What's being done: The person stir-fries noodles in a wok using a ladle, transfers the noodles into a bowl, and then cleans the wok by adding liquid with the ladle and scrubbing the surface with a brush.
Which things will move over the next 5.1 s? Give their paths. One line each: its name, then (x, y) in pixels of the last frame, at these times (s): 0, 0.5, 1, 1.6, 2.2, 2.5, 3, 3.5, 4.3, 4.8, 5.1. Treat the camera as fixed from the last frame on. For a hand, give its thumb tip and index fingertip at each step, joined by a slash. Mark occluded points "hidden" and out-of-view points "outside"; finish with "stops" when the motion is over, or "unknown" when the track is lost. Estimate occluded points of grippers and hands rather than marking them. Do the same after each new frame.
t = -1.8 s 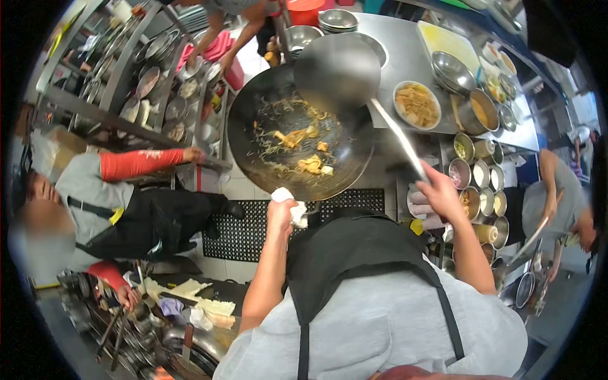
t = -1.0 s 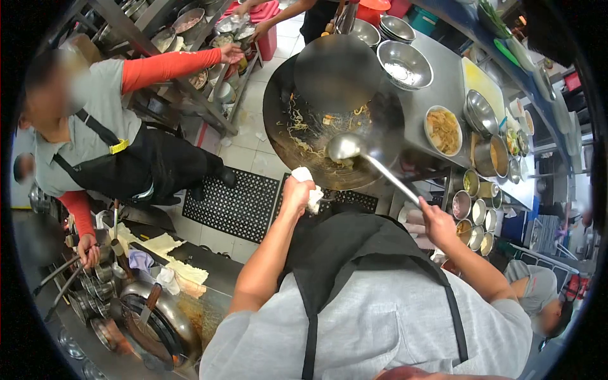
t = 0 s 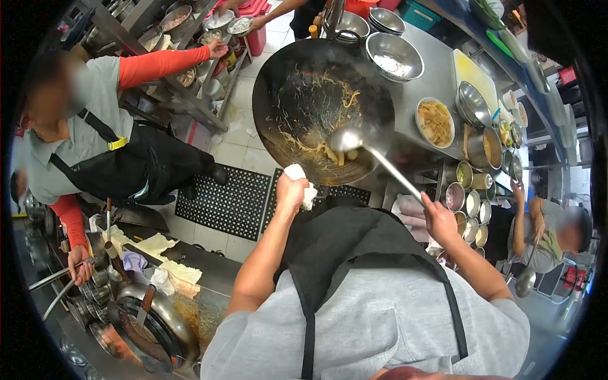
large black wok: (323, 112) (324, 112) (328, 111) (328, 111) (338, 112) (337, 112) (331, 110) (326, 112) (331, 108) (327, 106) (327, 105)
long-handled steel ladle: (382, 161) (387, 159) (372, 186) (379, 161) (468, 163) (471, 157) (429, 145) (350, 131) (373, 155) (388, 156) (371, 176)
portion of stir-fried noodles: (325, 148) (332, 149) (316, 146) (311, 106) (437, 121) stops
right hand: (426, 208)/(422, 189) (426, 211)/(424, 187) (406, 225)/(400, 221) (421, 207)/(402, 195) (468, 205)/(466, 193) (466, 208)/(475, 193) (442, 211)/(444, 190) (392, 184)/(388, 161) (417, 202)/(409, 179) (417, 201)/(415, 183) (408, 217)/(396, 209)

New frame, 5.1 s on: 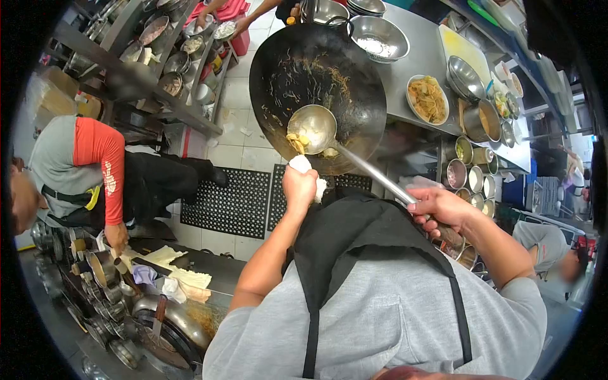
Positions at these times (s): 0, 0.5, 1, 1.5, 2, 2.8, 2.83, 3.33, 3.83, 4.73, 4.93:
large black wok: (317, 100) (309, 109) (307, 102) (390, 96) (435, 78) (338, 328) (337, 329) (338, 328) (338, 327) (343, 324) (343, 326)
long-handled steel ladle: (371, 171) (413, 136) (457, 132) (488, 154) (415, 139) (239, 369) (238, 371) outside (192, 335) (273, 286) (226, 312)
white cloth: (310, 177) (294, 179) (274, 185) (349, 128) (369, 14) (378, 265) (380, 265) (381, 261) (379, 259) (392, 249) (388, 252)
left hand: (310, 172)/(308, 172) (293, 171)/(294, 168) (265, 180)/(265, 168) (332, 130)/(335, 122) (380, 14)/(385, 21) (374, 270)/(369, 270) (374, 269)/(370, 269) (372, 269)/(372, 267) (370, 269)/(368, 269) (375, 264)/(374, 262) (374, 265)/(372, 263)
right hand: (411, 209)/(398, 202) (452, 187)/(434, 177) (456, 180)/(466, 166) (470, 199)/(468, 187) (326, 99)/(361, 122) (234, 360)/(236, 356) (229, 361)/(230, 357) (196, 351)/(196, 351) (194, 330)/(192, 329) (257, 213)/(247, 239) (215, 237)/(205, 262)

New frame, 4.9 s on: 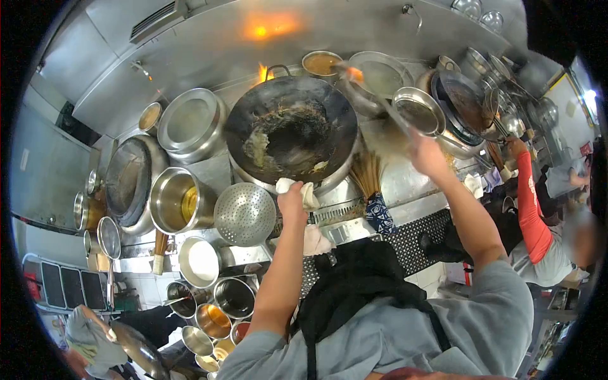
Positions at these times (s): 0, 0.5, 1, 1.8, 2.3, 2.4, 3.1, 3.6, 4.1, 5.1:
long-handled steel ladle: (385, 105) (393, 87) (403, 105) (384, 120) (390, 87) (395, 90) (365, 145) (312, 167) (281, 168) (274, 188)
white cloth: (299, 192) (300, 192) (298, 197) (273, 269) (270, 277) (266, 278) (311, 240) stops
bamboo wok brush with blue patterned handle: (372, 193) (372, 193) (372, 193) (372, 193) (372, 193) (372, 193) (372, 193) (372, 193) (394, 170) (314, 122)
left hand: (301, 182)/(301, 184) (299, 181)/(299, 182) (295, 187)/(297, 187) (263, 258)/(265, 253) (262, 270)/(262, 263) (259, 270)/(260, 264) (307, 236)/(297, 230) (334, 199)/(336, 197) (256, 200)/(251, 196) (256, 215)/(263, 229)
right hand: (415, 147)/(412, 129) (393, 86)/(394, 88) (428, 113)/(427, 117) (417, 163)/(415, 145) (398, 89)/(394, 88) (408, 91)/(405, 90) (396, 153)/(395, 158) (339, 195)/(336, 187) (395, 204)/(401, 179) (348, 130)/(335, 107)

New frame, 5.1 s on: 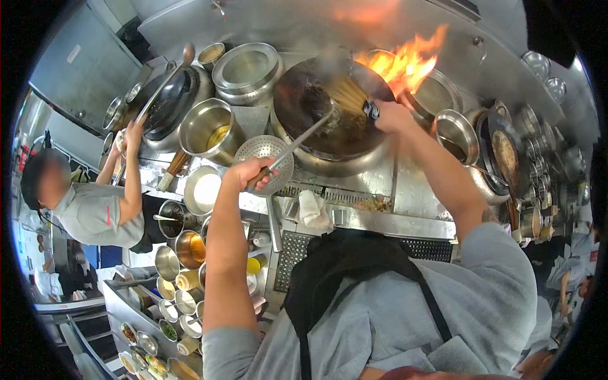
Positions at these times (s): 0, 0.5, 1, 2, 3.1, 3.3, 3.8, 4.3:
long-handled steel ladle: (299, 142) (294, 129) (283, 123) (264, 121) (278, 141) (278, 142) (275, 144) (276, 139)
bamboo wok brush with blue patterned handle: (355, 100) (363, 129) (357, 89) (320, 88) (323, 111) (326, 98) (337, 84) (343, 104)
left hand: (273, 158)/(274, 174) (275, 162)/(272, 175) (268, 181)/(264, 193) (253, 186)/(254, 200) (268, 199)/(265, 211) (268, 203)/(266, 215) stops
right hand: (383, 118)/(379, 94) (396, 130)/(393, 122) (379, 114)/(379, 108) (334, 114)/(336, 103) (344, 119)/(347, 114) (343, 112)/(347, 106) (349, 109)/(352, 104) (368, 111)/(370, 109)

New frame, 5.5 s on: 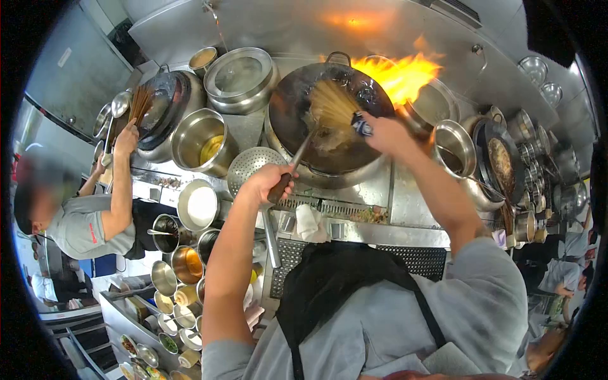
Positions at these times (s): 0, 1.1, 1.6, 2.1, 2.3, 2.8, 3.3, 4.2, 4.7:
long-handled steel ladle: (302, 150) (277, 147) (269, 145) (257, 138) (255, 137) (261, 132) (284, 146) (279, 150) (280, 155)
bamboo wok brush with blue patterned handle: (342, 109) (339, 144) (331, 144) (341, 144) (306, 106) (331, 102) (355, 88) (341, 137) (356, 114)
left hand: (291, 164)/(296, 177) (270, 195)/(257, 198) (261, 198)/(249, 197) (249, 200)/(239, 199) (249, 196)/(239, 196) (253, 202)/(242, 201) (269, 209)/(259, 208) (271, 208)/(261, 207) (272, 214)/(262, 214)
right hand: (379, 138)/(370, 117) (367, 154)/(357, 140) (356, 152)/(348, 141) (364, 154)/(352, 137) (325, 130)/(322, 109) (354, 126)/(349, 108) (379, 101)/(370, 87) (373, 146)/(369, 134) (379, 129)/(382, 126)

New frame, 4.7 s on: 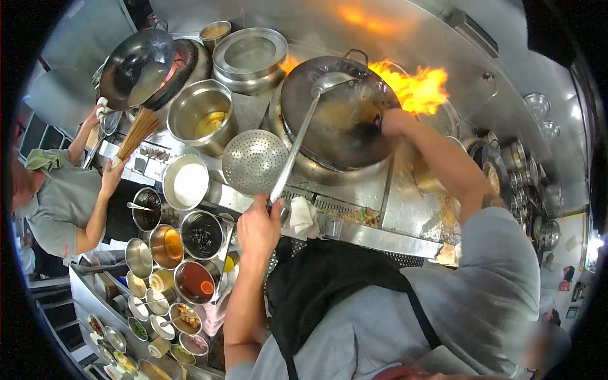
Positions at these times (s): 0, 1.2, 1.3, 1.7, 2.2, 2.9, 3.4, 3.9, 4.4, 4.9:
large black wok: (341, 113) (341, 113) (341, 113) (341, 113) (341, 113) (341, 113) (342, 113) (338, 121) (338, 130) (343, 133)
long-handled steel ladle: (300, 139) (271, 177) (307, 191) (387, 208) (408, 192) (410, 207) stops
bamboo wok brush with blue patterned handle: (371, 114) (415, 118) (433, 113) (390, 126) (408, 111) (364, 116) (401, 118) (400, 149) (362, 109) (366, 110)
left hand: (279, 201)/(266, 199) (253, 261)/(243, 257) (263, 273)/(253, 265) (356, 249)/(353, 243) (401, 240)/(393, 231) (329, 168)/(321, 167) (316, 154)/(323, 160) (311, 167)/(317, 173) (312, 180)/(321, 191) (320, 189)/(328, 202)
right hand: (391, 132)/(393, 130) (424, 137)/(421, 130) (439, 134)/(436, 122) (415, 145)/(410, 126) (429, 137)/(420, 117) (392, 132)/(389, 122) (413, 148)/(417, 124) (405, 182)/(415, 155) (376, 140)/(378, 113) (371, 134)/(376, 109)

